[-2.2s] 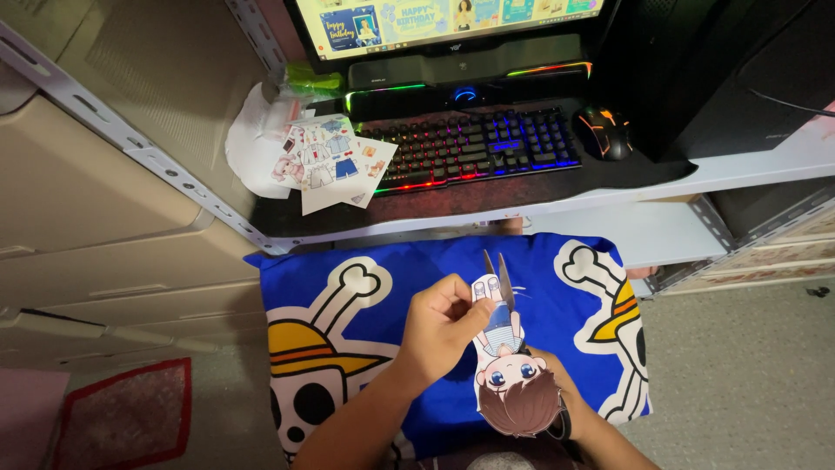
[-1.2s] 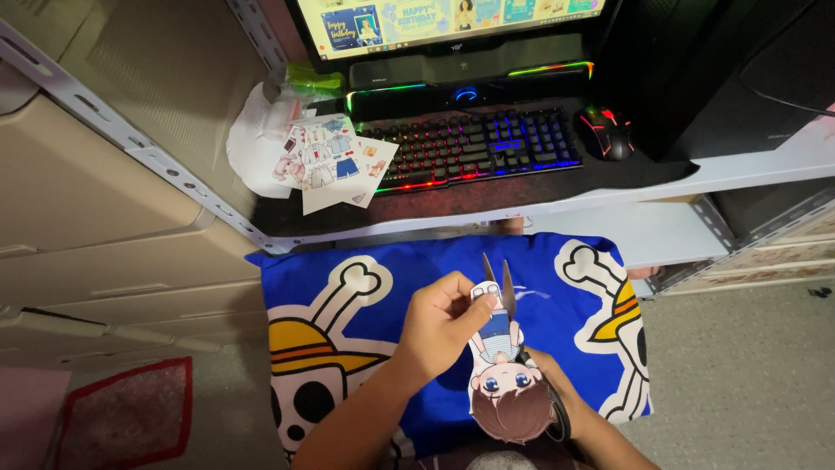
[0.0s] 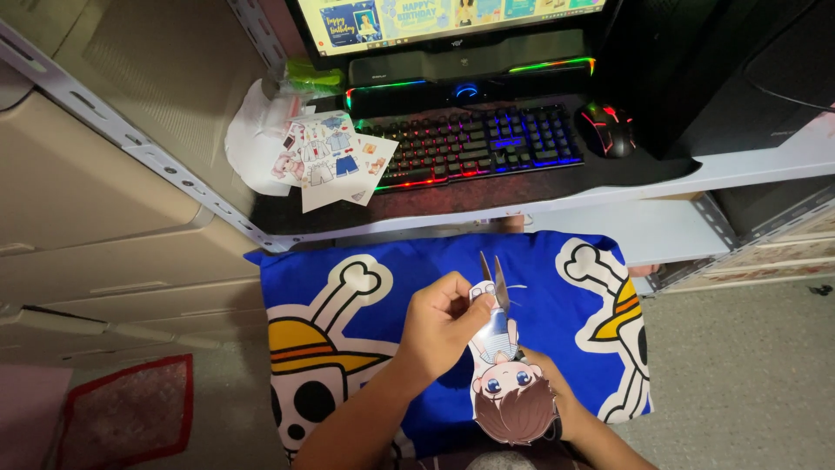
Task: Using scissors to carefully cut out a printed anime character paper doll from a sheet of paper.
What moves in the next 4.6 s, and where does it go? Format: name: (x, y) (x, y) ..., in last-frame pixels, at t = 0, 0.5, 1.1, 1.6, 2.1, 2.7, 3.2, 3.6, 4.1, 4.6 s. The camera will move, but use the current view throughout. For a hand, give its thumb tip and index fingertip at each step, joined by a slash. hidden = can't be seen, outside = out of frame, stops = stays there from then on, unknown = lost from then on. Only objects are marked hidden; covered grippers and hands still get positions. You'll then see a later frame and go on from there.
anime boy paper doll: (501, 366) (503, 368) (507, 369) (512, 367) (510, 369) (506, 370) (505, 370) (480, 350) (491, 332) (451, 300)
black and white scissors: (505, 311) (506, 310) (506, 310) (505, 308) (505, 308) (505, 309) (506, 309) (520, 322) (531, 311) (522, 318)
left hand: (492, 300)/(468, 318) (493, 303)/(472, 319) (489, 294)/(476, 312) (488, 290)/(482, 309) (489, 293)/(479, 311) (489, 295)/(479, 312) (492, 296)/(484, 309) (483, 324)/(487, 314) (473, 375)/(480, 340) (415, 325)/(407, 281)
right hand: (499, 364)/(490, 359) (495, 378)/(493, 372) (499, 360)/(496, 363) (503, 362)/(500, 367) (502, 362)/(500, 367) (499, 367)/(499, 368) (498, 379)/(493, 370) (514, 373)/(500, 366) (518, 358)/(509, 358) (512, 366)/(504, 372)

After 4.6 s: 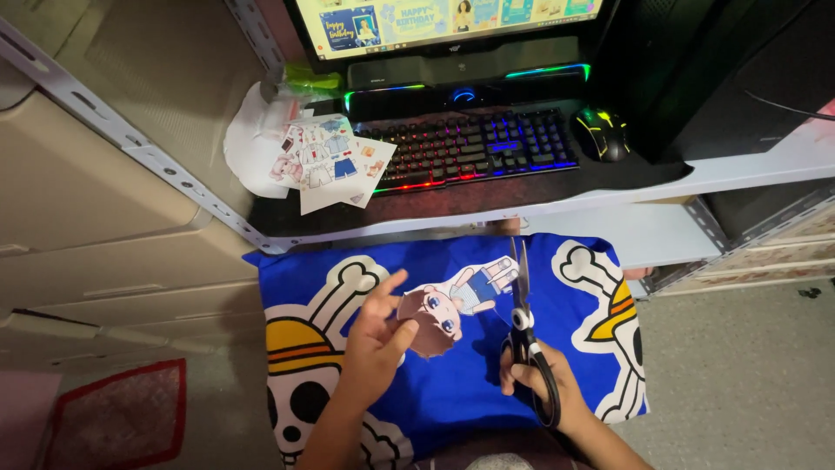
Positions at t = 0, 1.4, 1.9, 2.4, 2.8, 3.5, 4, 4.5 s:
anime boy paper doll: (451, 300) (462, 311) (459, 317) (484, 336) (486, 339) stops
left hand: (416, 325)/(408, 281) (429, 339)/(432, 313) (462, 329)/(451, 284) (491, 303)/(483, 314) stops
right hand: (512, 366)/(504, 371) (522, 364)/(506, 364) (511, 380)/(502, 383) stops

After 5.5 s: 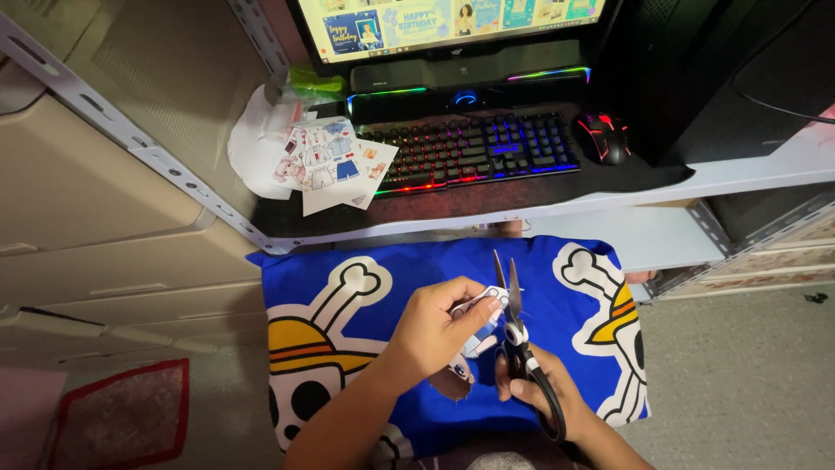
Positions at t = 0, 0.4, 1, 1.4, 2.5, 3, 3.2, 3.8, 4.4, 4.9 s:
anime boy paper doll: (471, 345) (475, 334) (447, 312) (450, 322) (452, 319) (444, 311) (440, 305) (442, 305) (439, 302) (439, 293)
black and white scissors: (515, 333) (536, 319) (523, 321) (522, 324) (522, 323) (520, 326) stops
left hand: (495, 304)/(493, 309) (462, 307)/(480, 309) (497, 301)/(493, 303) (499, 308)/(497, 313) (499, 308)/(499, 309) (490, 303)/(497, 307) (485, 305)/(490, 299) (487, 306)/(486, 283) (485, 305)/(480, 276) (485, 302)/(481, 273)
right hand: (508, 382)/(500, 375) (527, 368)/(513, 367) (509, 369)/(496, 362) (509, 372)/(494, 362) (509, 370)/(495, 365) (509, 371)/(496, 372) (508, 374)/(499, 380) stops

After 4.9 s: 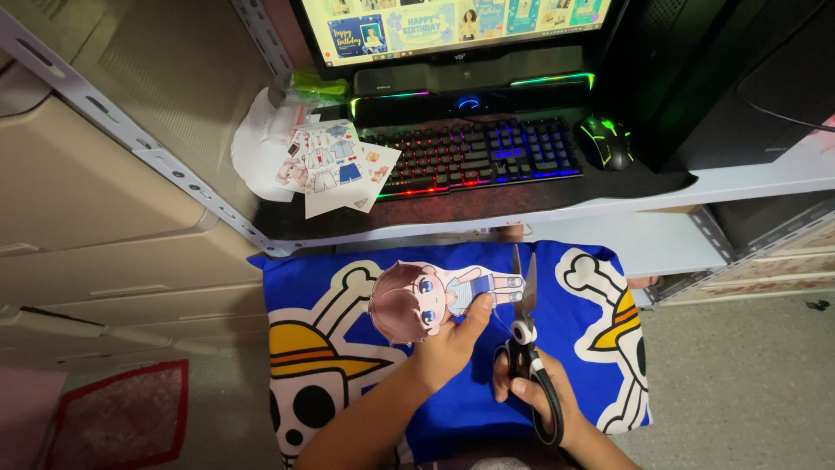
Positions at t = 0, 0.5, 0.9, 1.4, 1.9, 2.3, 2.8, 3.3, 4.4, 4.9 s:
anime boy paper doll: (442, 294) (440, 293) (440, 286) (440, 286) (442, 271) (444, 269) (448, 257) (453, 252) (463, 244) (475, 243)
black and white scissors: (522, 332) (522, 333) (521, 335) (521, 336) (519, 338) (518, 339) (516, 340) (515, 341) (510, 345) (509, 347)
left hand: (489, 303)/(485, 274) (486, 300)/(478, 272) (483, 295)/(471, 266) (484, 296)/(466, 261) (478, 291)/(472, 268) (477, 291)/(476, 275) (476, 284)/(465, 295) (478, 282)/(452, 298) (480, 280)/(456, 295) (481, 277)/(459, 293)
right hand: (512, 380)/(501, 372) (512, 378)/(502, 379) (510, 381)/(501, 378) (511, 381)/(502, 382) (509, 382)/(500, 384) (510, 384)/(500, 380) (509, 385)/(501, 387) (508, 386)/(500, 389) (506, 392)/(502, 403) (504, 395)/(499, 404)

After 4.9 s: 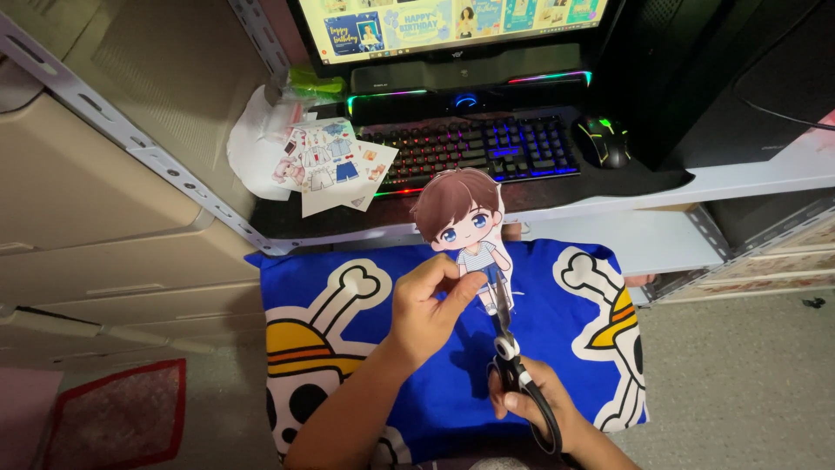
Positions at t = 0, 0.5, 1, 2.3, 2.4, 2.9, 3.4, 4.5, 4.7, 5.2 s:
anime boy paper doll: (472, 243) (476, 240) (479, 238) (497, 251) (503, 253) (503, 247) (502, 239) (510, 235) stops
left hand: (479, 277)/(457, 293) (482, 275)/(456, 290) (483, 276)/(462, 290) (485, 289)/(479, 284) (488, 291)/(481, 283) (489, 293)/(484, 282) (492, 292)/(484, 272) (498, 309)/(495, 272) stops

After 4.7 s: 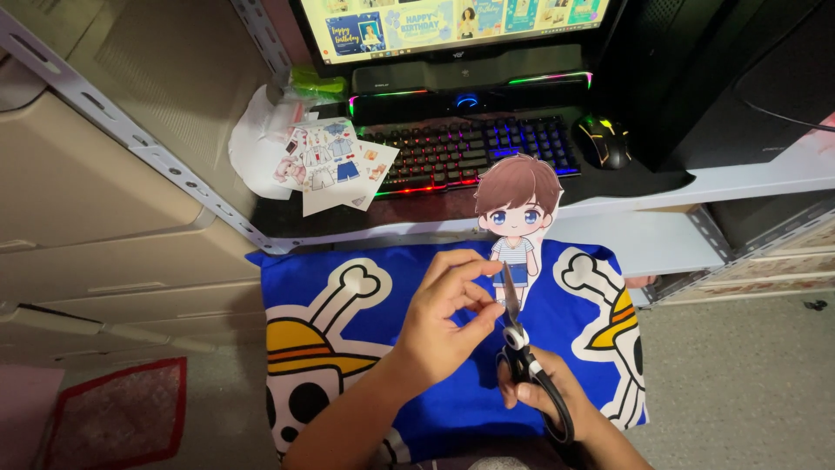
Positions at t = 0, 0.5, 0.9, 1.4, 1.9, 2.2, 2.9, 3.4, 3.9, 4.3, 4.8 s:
anime boy paper doll: (514, 234) (517, 236) (518, 236) (508, 233) (494, 235) (496, 235) (494, 238) (493, 241) (496, 240) (499, 243) (503, 248)

